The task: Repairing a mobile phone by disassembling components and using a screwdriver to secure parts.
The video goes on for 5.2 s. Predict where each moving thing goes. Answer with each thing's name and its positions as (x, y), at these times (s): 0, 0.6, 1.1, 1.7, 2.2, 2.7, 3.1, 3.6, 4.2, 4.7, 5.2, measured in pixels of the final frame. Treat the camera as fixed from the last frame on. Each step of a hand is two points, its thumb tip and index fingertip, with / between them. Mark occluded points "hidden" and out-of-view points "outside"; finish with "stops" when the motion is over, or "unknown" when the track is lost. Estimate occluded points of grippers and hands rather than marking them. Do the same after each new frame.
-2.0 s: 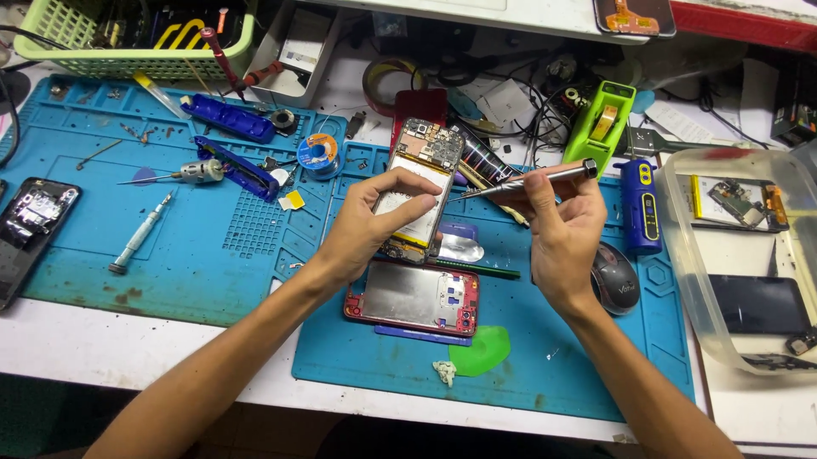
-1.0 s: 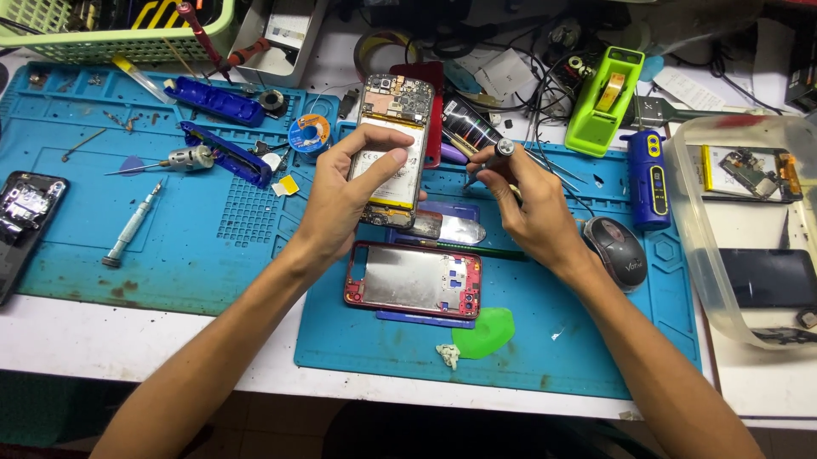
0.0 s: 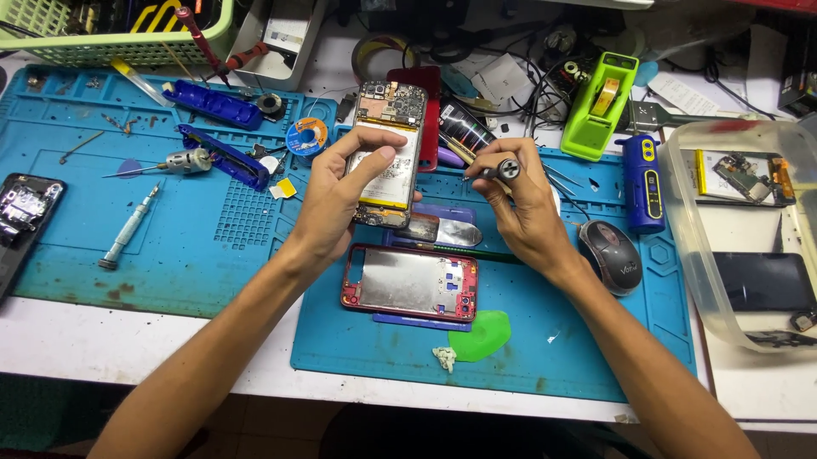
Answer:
opened phone body with battery and circuit board: (386, 153) (384, 158) (393, 162) (408, 173) (414, 173) (386, 155) (397, 156) (413, 169) (415, 171) (421, 179) (425, 166)
silver precision screwdriver with black cap: (489, 173) (470, 168) (505, 155) (516, 157) (516, 165) (538, 157) (530, 159) (511, 169) (512, 174) (522, 166) (474, 220)
left hand: (410, 164)/(417, 148) (410, 163)/(417, 148) (418, 171)/(427, 157) (441, 198)/(439, 179) (442, 198)/(436, 188) (411, 175)/(423, 163) (426, 179)/(433, 167) (436, 192)/(440, 184) (439, 196)/(443, 190) (453, 198)/(422, 111) (420, 226)/(411, 138)
right hand: (480, 177)/(471, 171) (463, 177)/(455, 163) (494, 159)/(495, 143) (519, 156)/(512, 144) (516, 165)/(511, 152) (528, 156)/(527, 147) (518, 161)/(516, 150) (504, 169)/(500, 156) (501, 177)/(499, 164) (509, 170)/(507, 152) (471, 232)/(521, 229)

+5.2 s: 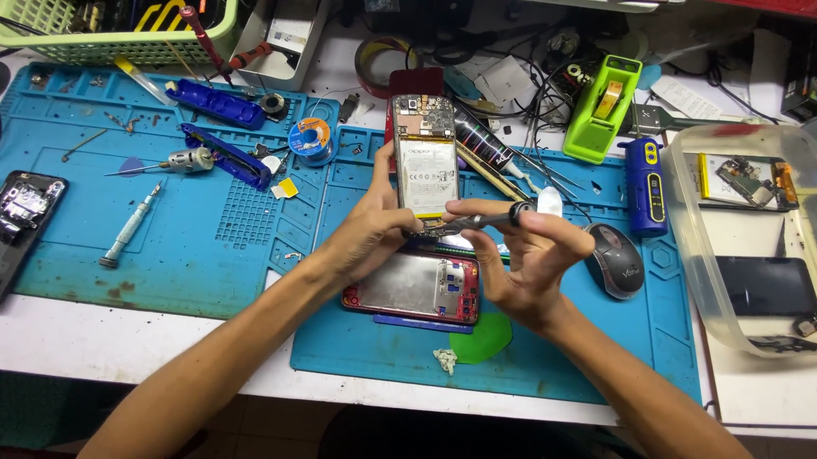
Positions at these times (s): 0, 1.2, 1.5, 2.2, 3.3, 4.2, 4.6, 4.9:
opened phone body with battery and circuit board: (426, 167) (428, 173) (429, 171) (413, 151) (361, 113) (400, 158) (442, 226) (444, 221)
silver precision screwdriver with black cap: (475, 222) (462, 231) (459, 228) (484, 166) (494, 226) hidden hidden hidden
red phone mid-frame with metal plate: (410, 287) (410, 287) (410, 287) (410, 287) (406, 272) (532, 163) (509, 195) (509, 190)
left hand: (421, 227)/(412, 138) (430, 230)/(412, 138) (429, 225)/(409, 137) (387, 151)/(400, 120) (322, 111)/(343, 72) (364, 146)/(402, 110) (414, 206)/(465, 184) (416, 209)/(464, 179)
right hand: (471, 234)/(522, 231) (463, 242)/(492, 234) (469, 234)/(496, 225) (494, 182)/(481, 151) (428, 302)/(427, 280) (544, 157)/(519, 146) (504, 176)/(491, 175) (511, 166)/(498, 156)

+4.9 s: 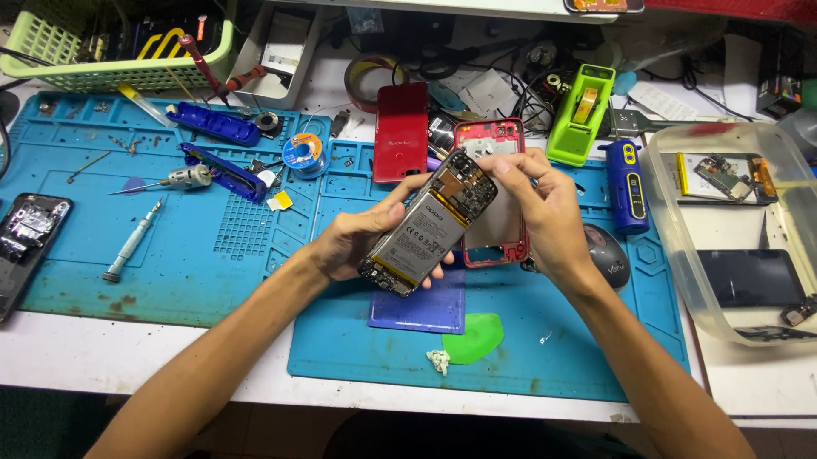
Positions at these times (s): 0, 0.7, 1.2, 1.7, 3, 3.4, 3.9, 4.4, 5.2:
opened phone body with battery and circuit board: (430, 223) (399, 174) (410, 182) (415, 190) (443, 191) (448, 193) (443, 200) (436, 200) (443, 207)
red phone mid-frame with metal plate: (492, 193) (505, 161) (437, 170) (419, 183) (444, 175) (448, 183) (443, 185) (436, 194) (442, 203)
left hand: (402, 211)/(449, 183) (395, 189)/(416, 151) (412, 201)/(411, 148) (428, 225)/(418, 150) (392, 173)/(403, 141) (402, 187)/(411, 171) (416, 199)/(408, 142) (423, 207)/(423, 193) (420, 209)/(426, 178)
right hand: (492, 169)/(480, 161) (567, 135)/(491, 138) (445, 220)/(453, 152) (419, 239)/(422, 179) (488, 186)/(474, 178) (467, 195)/(471, 174) (483, 199)/(477, 188) (450, 221)/(482, 174) (463, 208)/(466, 194)

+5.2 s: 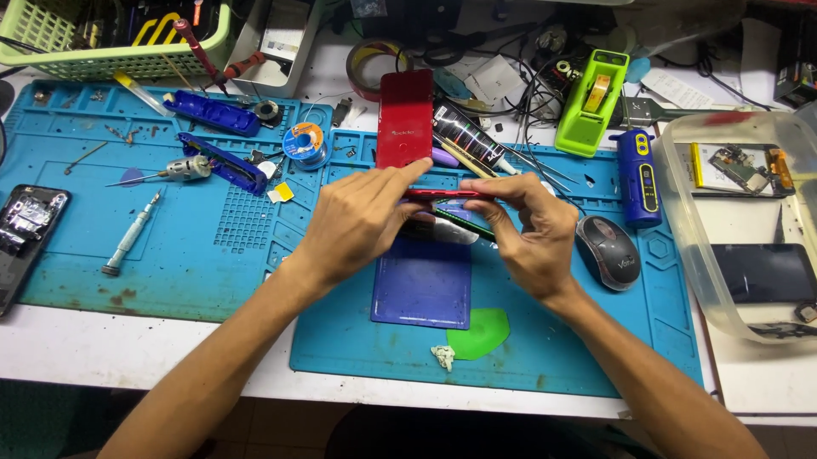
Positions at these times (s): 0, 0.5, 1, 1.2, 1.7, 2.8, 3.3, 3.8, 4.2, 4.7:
opened phone body with battery and circuit board: (447, 198) (436, 207) (441, 181) (457, 197) (487, 195) (452, 198) (454, 191) (436, 188) (356, 125) (422, 156)
red phone mid-frame with metal plate: (447, 194) (436, 202) (441, 179) (457, 193) (487, 191) (452, 195) (454, 189) (436, 188) (356, 125) (422, 156)
left hand: (423, 200)/(429, 168) (420, 206)/(428, 197) (403, 181)/(414, 169) (416, 197)/(429, 187) (434, 205)/(435, 163) (429, 221)/(440, 204) (441, 229)/(448, 208) (414, 183)/(441, 155) (354, 133)/(348, 108) (419, 199)/(413, 126)
right hand: (468, 199)/(470, 184) (457, 205)/(448, 206) (481, 186)/(481, 178) (466, 195)/(459, 187) (492, 192)/(466, 188) (464, 210)/(460, 199) (470, 216)/(465, 207) (461, 222)/(442, 241) (519, 153)/(500, 150) (495, 221)/(485, 205)

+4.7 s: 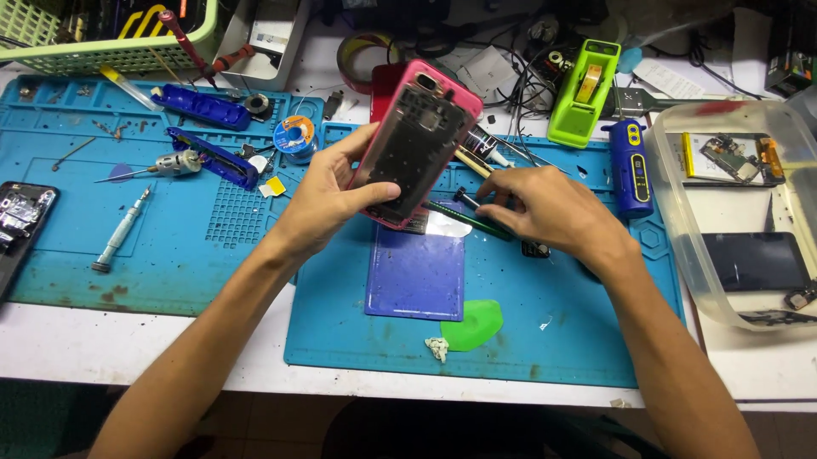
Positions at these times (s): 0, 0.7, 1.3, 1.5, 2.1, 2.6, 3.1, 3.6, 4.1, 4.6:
opened phone body with battery and circuit board: (415, 145) (396, 253) (412, 267) (407, 273) stops
silver precision screwdriver with black cap: (492, 217) (506, 177) (514, 176) (500, 175) (495, 168) (477, 186) (490, 184) (493, 177) stops
red phone mid-frame with metal plate: (415, 145) (396, 253) (412, 267) (407, 273) stops
left hand: (413, 189)/(406, 115) (425, 218)/(418, 193) (429, 230)/(415, 218) (413, 226)/(398, 215) (428, 221)/(439, 196) (428, 202)/(430, 196) (407, 186)/(403, 184) (413, 186)/(417, 172) (421, 189)/(422, 184) (421, 189)/(423, 189)
right hand: (489, 212)/(480, 196) (503, 172)/(489, 166) (503, 161)/(494, 162) (495, 165)/(485, 160) (496, 154)/(510, 153) (467, 181)/(493, 183) (479, 182)/(499, 181) (492, 173)/(511, 169) stops

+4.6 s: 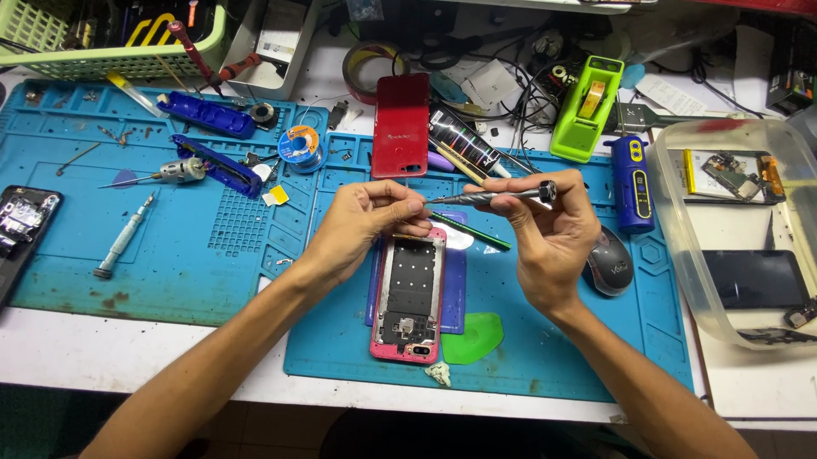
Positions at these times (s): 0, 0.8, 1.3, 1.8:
silver precision screwdriver with black cap: (494, 196) (468, 214) (459, 221) (462, 220)
left hand: (423, 204)/(425, 204) (429, 260)/(425, 256) stops
right hand: (499, 192)/(514, 189) (469, 213)/(487, 189) (461, 219)/(472, 196) (461, 211)/(476, 198)

